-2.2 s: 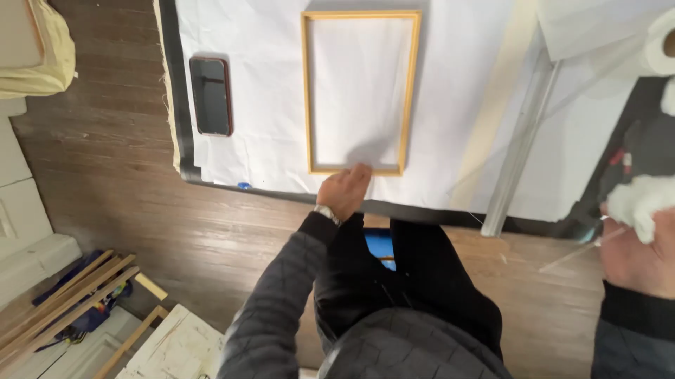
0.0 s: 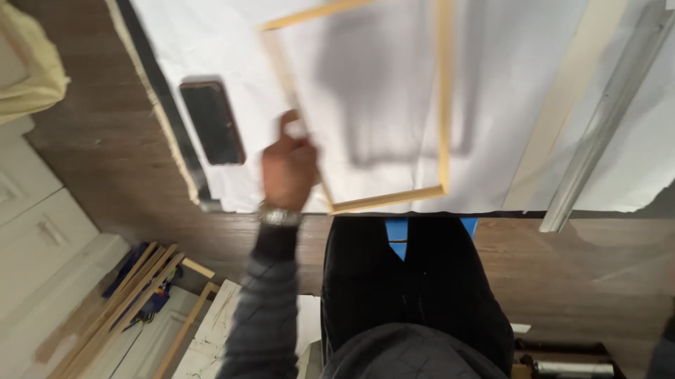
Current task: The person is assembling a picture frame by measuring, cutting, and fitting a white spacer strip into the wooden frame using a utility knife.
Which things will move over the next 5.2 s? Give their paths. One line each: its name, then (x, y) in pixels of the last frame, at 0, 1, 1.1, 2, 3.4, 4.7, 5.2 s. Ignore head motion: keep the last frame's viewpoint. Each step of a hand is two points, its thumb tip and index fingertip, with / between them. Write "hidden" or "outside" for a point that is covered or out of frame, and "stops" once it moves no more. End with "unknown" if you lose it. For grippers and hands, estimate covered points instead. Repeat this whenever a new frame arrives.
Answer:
light wooden picture frame: (364, 103) (403, 102) (404, 102) (392, 102) (391, 102) (361, 81) (361, 81)
clear glass pane: hidden (410, 98) (409, 98) (392, 102) (391, 102) (361, 83) (361, 83)
large crumpled white tissue: hidden (468, 119) (467, 117) (403, 215) (492, 116) outside outside
small crumpled white tissue: (296, 128) (323, 159) (323, 159) hidden (310, 156) outside outside
left hand: (303, 142)/(298, 131) (340, 119)/(335, 80) (340, 120)/(335, 81) (348, 32)/(359, 17) (306, 122)/(306, 108) (529, 124)/(538, 92) (507, 149)/(511, 121)

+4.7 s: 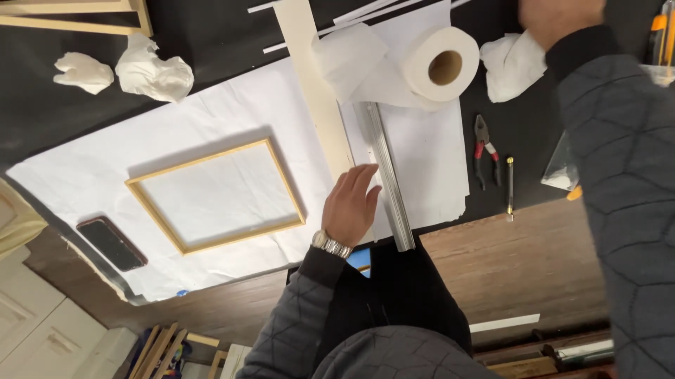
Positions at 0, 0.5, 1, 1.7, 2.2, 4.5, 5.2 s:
long white spacer strip: (406, 13) (406, 13) (458, 9) (481, 96) (509, 201) (276, 334) (399, 341)
left hand: (377, 186)/(373, 162) (371, 207)/(365, 186) (379, 222)/(372, 199) (383, 226)/(379, 204) (558, 235)/(577, 204) (271, 331)/(270, 326) (247, 320)/(253, 315)

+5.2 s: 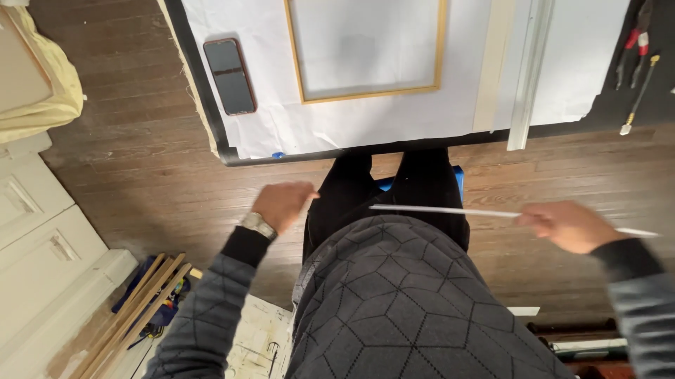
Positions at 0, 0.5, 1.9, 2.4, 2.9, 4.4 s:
long white spacer strip: (506, 215) (486, 68) (460, 67) (458, 51) (456, 51) (439, 51)
left hand: (310, 198)/(314, 198) (306, 225)/(301, 228) (329, 181)/(329, 179) (304, 90)/(280, 65) (314, 89)/(302, 63) (314, 89)/(306, 82)
right hand: (525, 220)/(515, 223) (506, 71)/(505, 77) (466, 70)/(471, 72) (464, 53)/(470, 55) (461, 60)/(476, 60) (453, 54)/(464, 46)

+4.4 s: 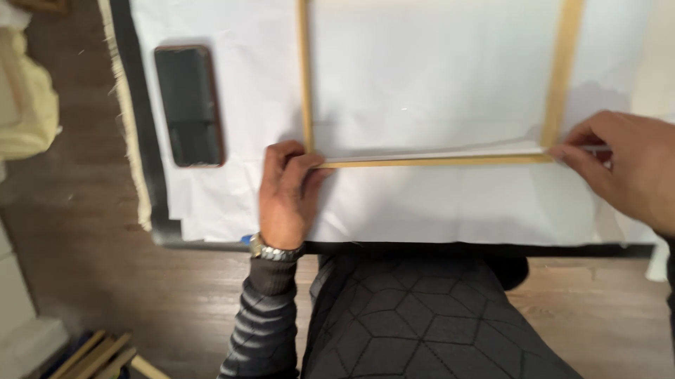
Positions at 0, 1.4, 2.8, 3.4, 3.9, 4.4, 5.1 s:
long white spacer strip: (548, 151) (548, 148) (658, 133) (626, 163) (618, 153) (615, 162) (603, 163)
left hand: (330, 170)/(320, 159) (533, 164)/(546, 149) (526, 146)/(549, 137) (514, 167)/(534, 156) (512, 164)/(534, 155) (518, 176)/(533, 164) (520, 175)/(535, 162)

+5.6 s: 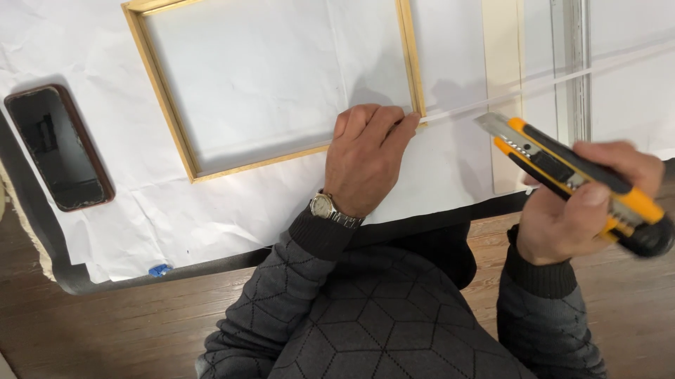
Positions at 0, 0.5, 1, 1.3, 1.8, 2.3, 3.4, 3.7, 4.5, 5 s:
long white spacer strip: (469, 106) (448, 110) (468, 107) (470, 107) (617, 69) (593, 72) (456, 98) (458, 97) stops
orange and black utility knife: (580, 179) (566, 147) (472, 192) (470, 187) (481, 73) (483, 131) (450, 181) (452, 182) (517, 174) (458, 163)
left hand: (405, 133)/(414, 114) (407, 132)/(412, 113) (404, 135)/(414, 114) (403, 135)/(413, 114) (425, 132)/(428, 116) (419, 129)/(424, 117) (413, 119)/(412, 106) (412, 119)/(413, 106) (418, 127)/(417, 113) (412, 128)/(410, 111)
right hand: (593, 181)/(594, 152) (547, 145)/(561, 134) (444, 170)/(472, 161) (439, 165)/(464, 154) (448, 95)/(474, 78) (446, 119)/(475, 101) (429, 172)/(453, 168) (430, 173)/(456, 172) (508, 178)/(523, 175) (489, 137)/(472, 118)

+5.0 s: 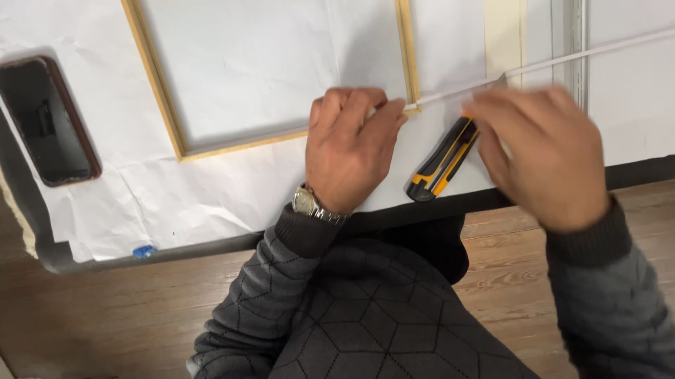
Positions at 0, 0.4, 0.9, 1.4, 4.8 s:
long white spacer strip: (459, 91) (439, 92) (457, 53) outside outside
left hand: (405, 119)/(403, 100) (419, 113)/(416, 87) (335, 79)/(332, 76) (128, 19)/(115, 10) outside
right hand: (487, 132)/(470, 110) (454, 89)/(449, 80) (467, 59)/(470, 45) outside unknown

